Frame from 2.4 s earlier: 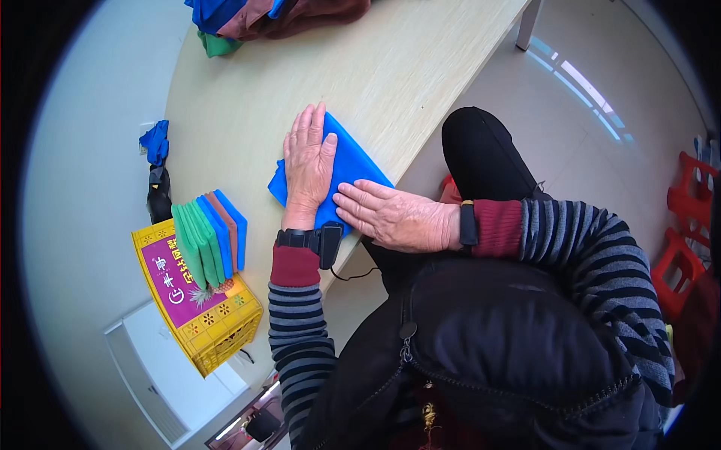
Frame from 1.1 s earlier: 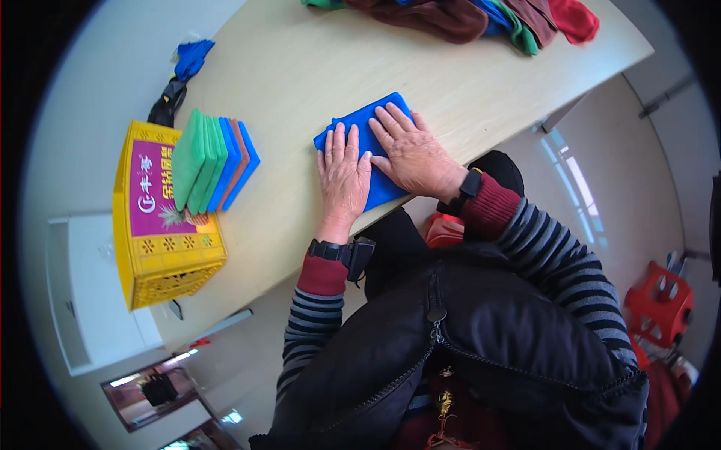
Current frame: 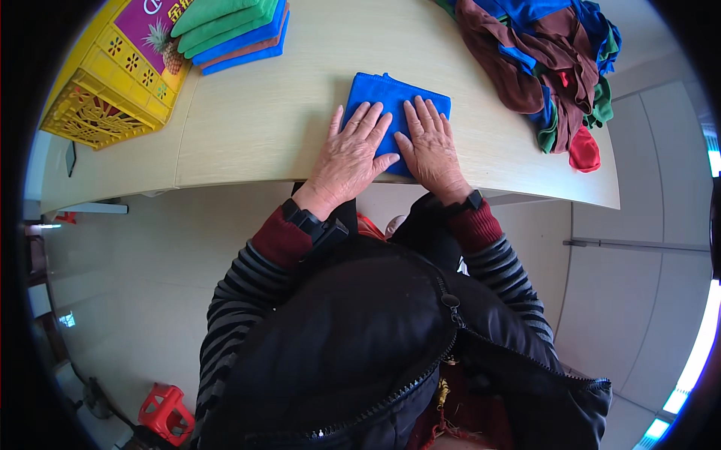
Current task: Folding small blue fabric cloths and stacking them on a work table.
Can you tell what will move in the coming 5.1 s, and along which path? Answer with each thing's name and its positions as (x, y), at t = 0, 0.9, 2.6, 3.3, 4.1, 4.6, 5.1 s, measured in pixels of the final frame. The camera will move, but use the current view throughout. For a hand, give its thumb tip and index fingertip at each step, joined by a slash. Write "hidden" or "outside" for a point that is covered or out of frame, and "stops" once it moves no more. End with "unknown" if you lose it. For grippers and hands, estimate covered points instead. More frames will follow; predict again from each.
left hand: (391, 156)/(389, 115) (385, 151)/(387, 114) (378, 133)/(373, 100) unknown

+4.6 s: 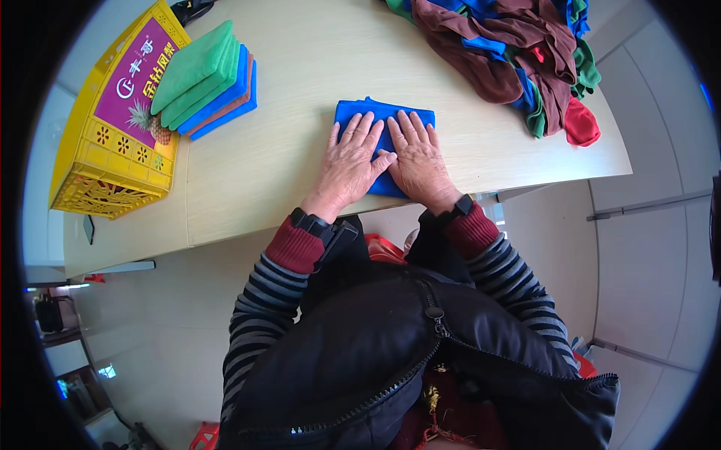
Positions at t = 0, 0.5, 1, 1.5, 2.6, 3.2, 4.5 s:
folded blue cloth: (384, 144) (386, 143) (385, 146) (385, 146) (224, 157) (182, 56) (178, 59)
right hand: (385, 150)/(393, 119) (388, 146)/(398, 112) (387, 142)/(398, 111) (388, 143)/(401, 112) (400, 166)/(406, 137) (399, 168)/(407, 140) (501, 82)/(499, 89)

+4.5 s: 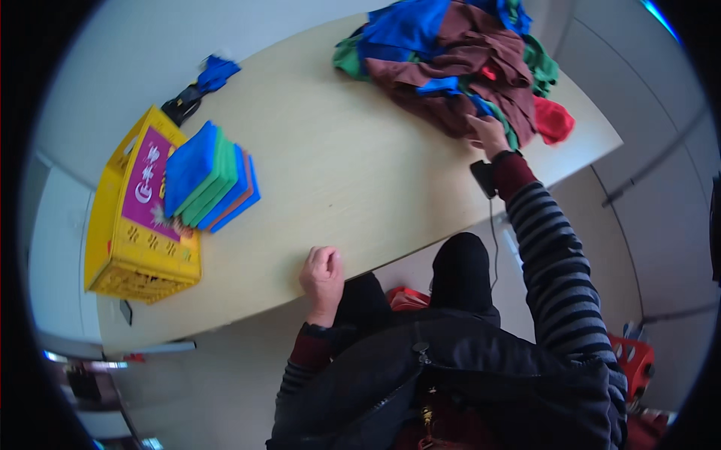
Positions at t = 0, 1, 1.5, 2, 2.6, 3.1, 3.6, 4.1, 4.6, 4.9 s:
blue microfiber cloth: (482, 107) (482, 107) (495, 94) (388, 160) (310, 265) (308, 192) (342, 206) (346, 217) (340, 221) (328, 230)
brown cloth: (422, 97) (422, 97) (422, 97) (422, 97) (422, 97) (422, 97) (422, 97) (420, 100) (454, 117) (405, 149)
left hand: (335, 252)/(334, 253) (339, 256)/(338, 256) (342, 254)/(342, 254) (334, 254)/(333, 253) (274, 189)/(284, 178) (215, 110)/(219, 108) (250, 236)/(248, 231) (281, 259)/(279, 253) (289, 267)/(286, 262) (282, 281)/(281, 277)
right hand: (466, 114)/(468, 122) (478, 132)/(478, 136) (502, 59)/(499, 61) (383, 7)/(385, 19) (313, 192)/(313, 189) (451, 104)/(449, 102) (437, 221)/(432, 222) (424, 140)/(418, 129) (495, 139)/(494, 127) (427, 184)/(419, 169)

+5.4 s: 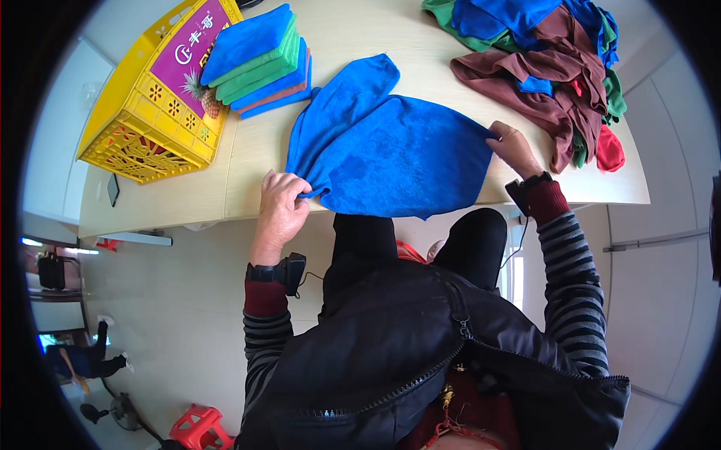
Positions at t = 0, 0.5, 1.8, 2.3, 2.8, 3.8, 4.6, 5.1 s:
blue microfiber cloth: (383, 146) (409, 145) (382, 157) (386, 159) (398, 158) (397, 160) (412, 172) (414, 171)
left hand: (300, 200)/(304, 191) (329, 192)/(330, 187) (260, 159)/(257, 157) (273, 136)/(266, 138) (259, 169)/(262, 170) (415, 120)/(408, 113) (403, 139)/(403, 131) (403, 134)/(407, 129)
right hand: (489, 139)/(489, 134) (517, 103)/(515, 102) (486, 218)/(479, 213) (530, 209)/(522, 207) (555, 204)/(551, 199) (447, 147)/(439, 137) (421, 142)/(420, 130) (419, 142)/(407, 108)

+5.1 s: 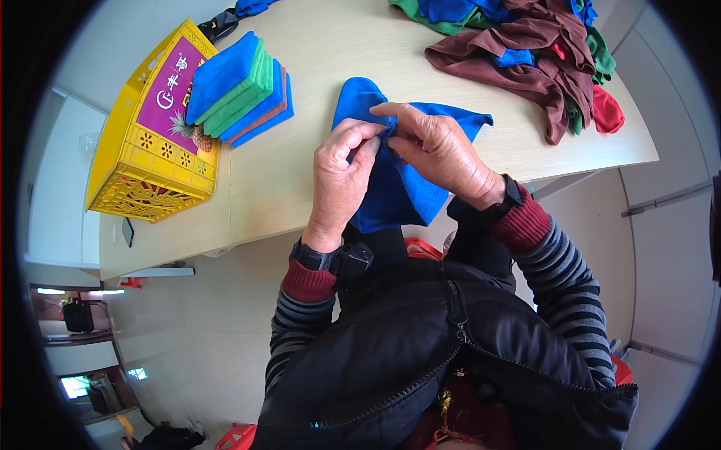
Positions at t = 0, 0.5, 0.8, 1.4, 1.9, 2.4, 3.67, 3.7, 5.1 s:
blue microfiber cloth: (394, 171) (391, 175) (383, 152) (393, 107) (440, 89) (429, 78) (394, 134) (395, 135) (394, 142)
left hand: (377, 137)/(380, 130) (374, 134)/(376, 128) (403, 194)/(397, 183) (289, 205)/(279, 194) (225, 127)/(203, 123) (189, 120)/(173, 121) (292, 112)/(299, 110) (296, 118)/(304, 116) (392, 65)/(387, 63)
right hand: (396, 141)/(376, 110) (386, 139)/(373, 127) (388, 113)/(381, 110) outside/(476, 1) outside outside (362, 213)/(360, 204) (360, 221)/(358, 213) (464, 147)/(469, 137)

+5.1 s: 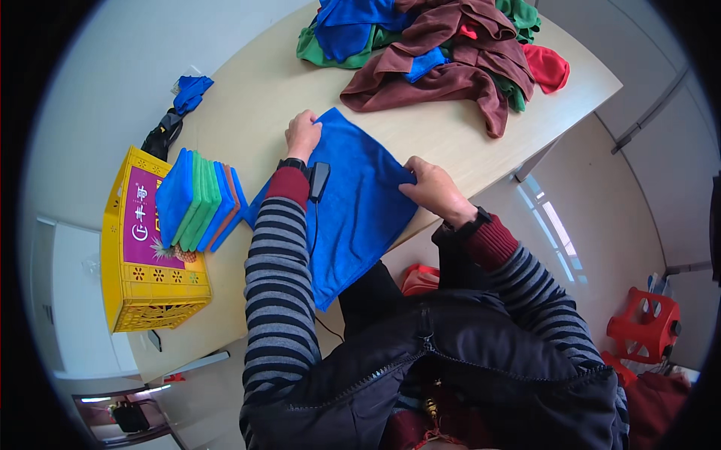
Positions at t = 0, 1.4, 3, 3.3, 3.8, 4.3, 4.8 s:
left hand: (319, 124)/(314, 123) (263, 194)/(263, 195) (334, 266)/(322, 242) (352, 197)/(349, 172) unknown
right hand: (404, 186)/(408, 171) (448, 185)/(447, 172) (406, 211)/(400, 193) (395, 226)/(389, 196) (394, 227)/(393, 204) (387, 240)/(379, 217) (390, 209)/(387, 177)

